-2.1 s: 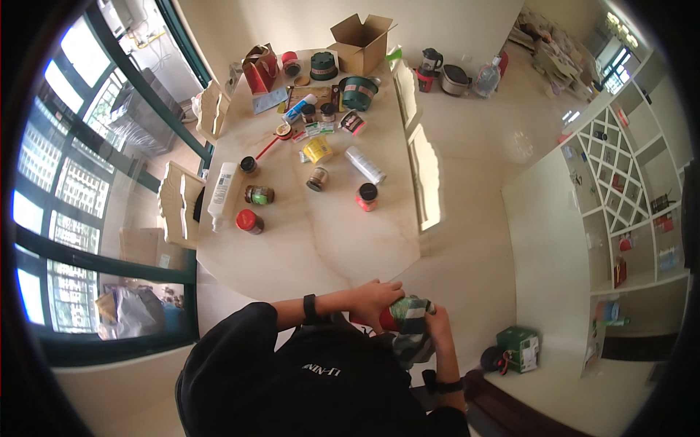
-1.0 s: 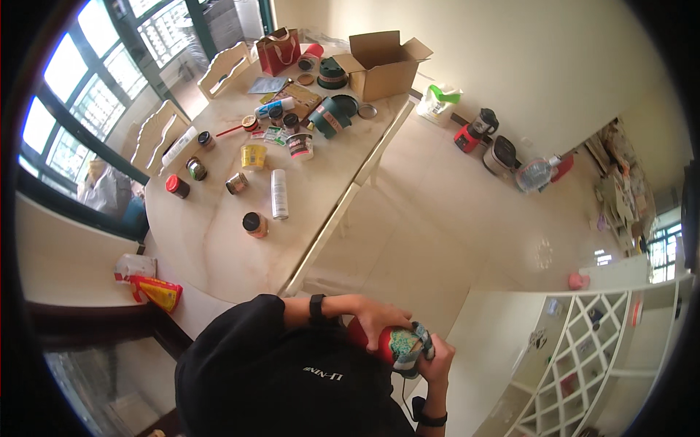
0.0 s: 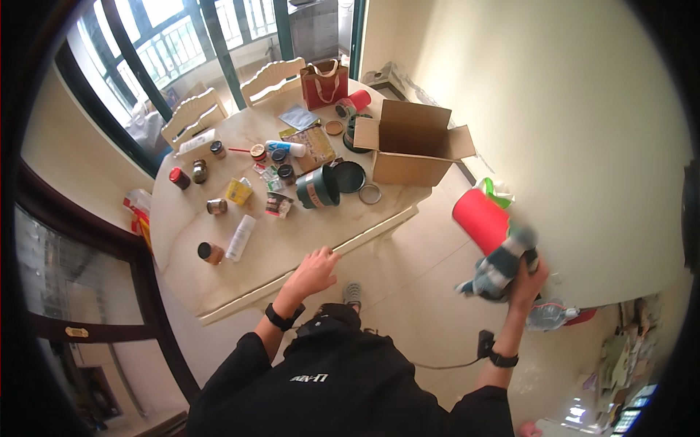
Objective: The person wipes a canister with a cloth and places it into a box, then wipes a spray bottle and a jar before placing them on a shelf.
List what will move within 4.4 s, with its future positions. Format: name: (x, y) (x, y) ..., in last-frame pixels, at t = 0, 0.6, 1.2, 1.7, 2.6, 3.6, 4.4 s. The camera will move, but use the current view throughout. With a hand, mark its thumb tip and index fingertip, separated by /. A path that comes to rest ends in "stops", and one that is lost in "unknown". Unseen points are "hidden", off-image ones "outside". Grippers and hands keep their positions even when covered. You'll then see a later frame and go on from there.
red canister: (487, 224) (414, 131) (400, 135) (390, 138) stops
green and white striped cloth: (500, 269) (430, 135) (393, 147) (478, 88) (381, 223) (281, 212) (354, 237)
white spray bottle with blue label: (241, 238) (241, 238) (241, 238) (241, 238) (245, 240) (290, 188) (294, 195)
left hand: (336, 280)/(342, 259) (346, 267)/(339, 244) (345, 269)/(343, 243) (350, 262)/(352, 244) (252, 259)/(237, 246) (298, 236)/(292, 221) (276, 205)/(296, 198)
right hand: (522, 255)/(525, 248) (429, 120)/(432, 118) (395, 134)/(398, 129) (486, 68)/(488, 66) (377, 204)/(380, 195) (301, 239)/(284, 215) (378, 207)/(378, 196)

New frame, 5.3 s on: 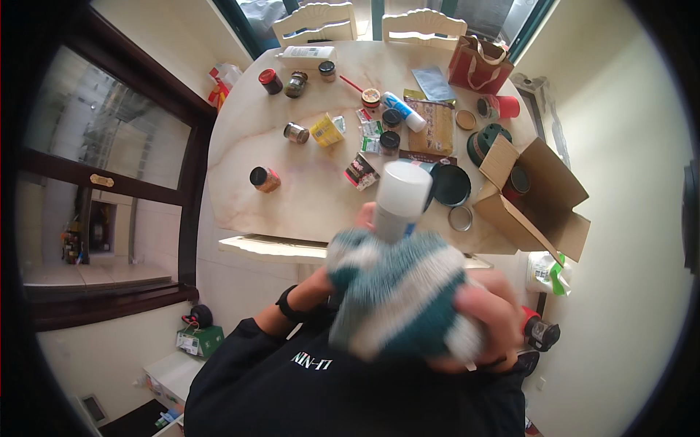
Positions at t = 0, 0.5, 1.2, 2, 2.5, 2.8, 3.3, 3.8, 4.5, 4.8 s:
green and white striped cloth: (396, 295) (382, 221) (452, 183) (423, 177) (436, 222) (440, 222) (422, 192) (375, 196) (417, 194) (462, 193)
white spray bottle with blue label: (398, 210) (411, 184) (411, 211) (437, 232) (409, 187) (402, 194) (386, 186) (383, 148) hidden hidden
left hand: (386, 247)/(398, 214) (403, 235)/(414, 226) (395, 194)/(415, 186) (415, 232)/(417, 205) (419, 211)/(398, 177) (393, 186)/(403, 179) (372, 176)/(389, 171) (370, 193)/(386, 181) (414, 224)/(419, 183) (429, 219)/(426, 181)
right hand: (425, 332)/(444, 295) (391, 259)/(394, 234) (448, 192)/(457, 173) (414, 206)/(411, 190) (408, 205)/(417, 179) (416, 209)/(423, 179) (400, 212)/(408, 185) (370, 220)/(402, 183) (437, 186)/(445, 153) (448, 207)/(449, 169)

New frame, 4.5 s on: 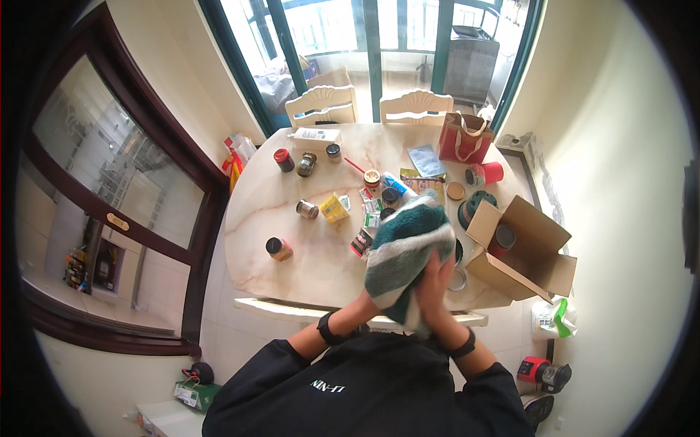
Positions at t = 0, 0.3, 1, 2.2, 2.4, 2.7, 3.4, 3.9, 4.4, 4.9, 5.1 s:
green and white striped cloth: (407, 257) (445, 253) (462, 295) (422, 308) (413, 303) (403, 299) (423, 304) (422, 289) (435, 309) (426, 314) (427, 333)
white spray bottle with blue label: hidden hidden (451, 264) (415, 275) hidden hidden hidden (389, 289) (383, 303) (379, 275) (391, 291)
left hand: (406, 281)/(409, 249) (418, 275)/(415, 246) (442, 280)/(442, 249) (385, 253)/(408, 256) (418, 277)/(419, 274) (416, 297)/(423, 276) (418, 290)/(427, 273) (373, 250)/(388, 251) (369, 330)/(389, 278) (364, 247)/(373, 247) (384, 288)/(390, 263)
right hand: (421, 248)/(428, 222) (433, 265)/(433, 234) (463, 269)/(450, 250) (404, 286)/(420, 265) (412, 286)/(435, 268) (427, 290)/(429, 279) (437, 303)/(445, 280) (424, 294)/(426, 269) (402, 307)/(405, 280) (406, 317)/(412, 301) (410, 319)/(412, 299)

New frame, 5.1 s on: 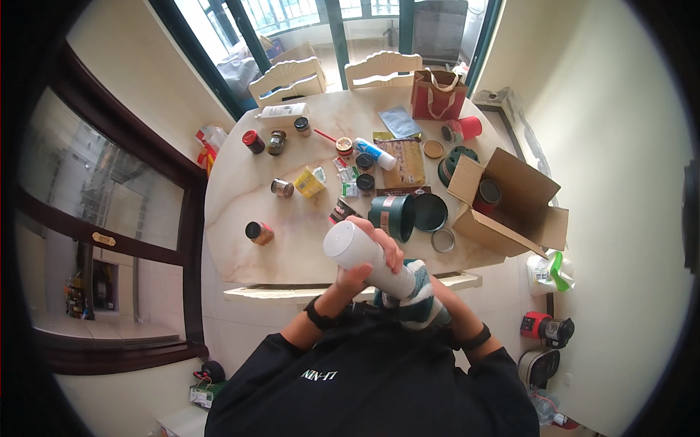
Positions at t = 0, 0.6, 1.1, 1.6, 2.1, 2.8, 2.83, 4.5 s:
green and white striped cloth: (419, 299) (410, 281) (420, 275) (422, 278) (420, 288) (424, 301) (424, 301) (348, 242)
white spray bottle with blue label: (370, 260) (346, 249) (349, 251) (347, 239) (360, 250) (387, 291) (388, 291) hidden
left hand: (361, 258)/(365, 231) (349, 249)/(354, 219) (356, 255)/(354, 224) (343, 232)/(350, 209) (367, 264)/(370, 229) (384, 319)/(406, 290) (382, 321)/(407, 294) (365, 226)/(367, 201)
right hand: (399, 287)/(399, 266) (390, 276)/(393, 262) (391, 276)/(400, 259) (391, 278)/(392, 256) (382, 288)/(376, 264) (364, 285)/(361, 246) (365, 286)/(361, 245) (362, 217)/(370, 196)

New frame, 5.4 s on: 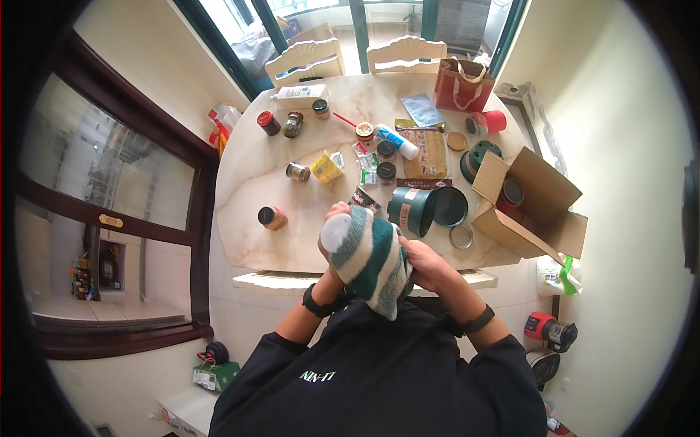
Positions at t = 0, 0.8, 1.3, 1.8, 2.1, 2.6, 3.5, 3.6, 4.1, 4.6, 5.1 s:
green and white striped cloth: (372, 260) (419, 254) (412, 257) (378, 274) (387, 291) (408, 276) (390, 257) (381, 284) (386, 261) (349, 254) (373, 234)
white spray bottle with blue label: (339, 234) (404, 297) (364, 233) (344, 236) (335, 267) (366, 324) (330, 244) (328, 250) (323, 240) (385, 292) (345, 221)
left hand: (369, 241)/(361, 221) (408, 310)/(423, 287) (368, 226)/(348, 212) (336, 236)/(329, 207) (342, 291)/(336, 242) (356, 341)/(377, 342) (297, 231)/(322, 220) (301, 244)/(323, 224) (308, 238)/(322, 222) (375, 251)/(365, 222) (339, 226)/(362, 213)
right hand: (395, 233)/(380, 247) (421, 244)/(401, 244) (419, 239)/(409, 228) (386, 258)/(384, 244) (383, 278)/(375, 268) (396, 256)/(389, 260) (381, 277)/(380, 265) (380, 274)/(375, 266) (395, 248)/(392, 243) (366, 235)/(360, 216) (383, 225)/(383, 203)

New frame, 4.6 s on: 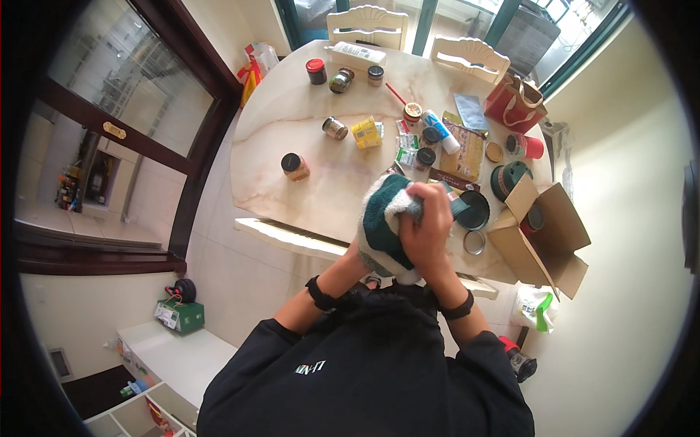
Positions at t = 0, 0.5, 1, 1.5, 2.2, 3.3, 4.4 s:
green and white striped cloth: (389, 227) (417, 215) (439, 212) (389, 202) (483, 283) (405, 338) (252, 433)
white spray bottle with blue label: (407, 275) (391, 193) (409, 213) (440, 205) (484, 193) (378, 419) outside
left hand: (408, 231)/(408, 200) (387, 196)/(408, 190) (419, 200)/(424, 190) (390, 193)/(400, 180) (477, 183)/(480, 167) (396, 413)/(362, 423) outside/(263, 428)
right hand: (410, 213)/(414, 192) (428, 209)/(438, 187) (446, 192)/(456, 180) (418, 202)/(418, 184) (484, 265)/(486, 249) (384, 358)/(368, 358) (250, 432)/(244, 436)

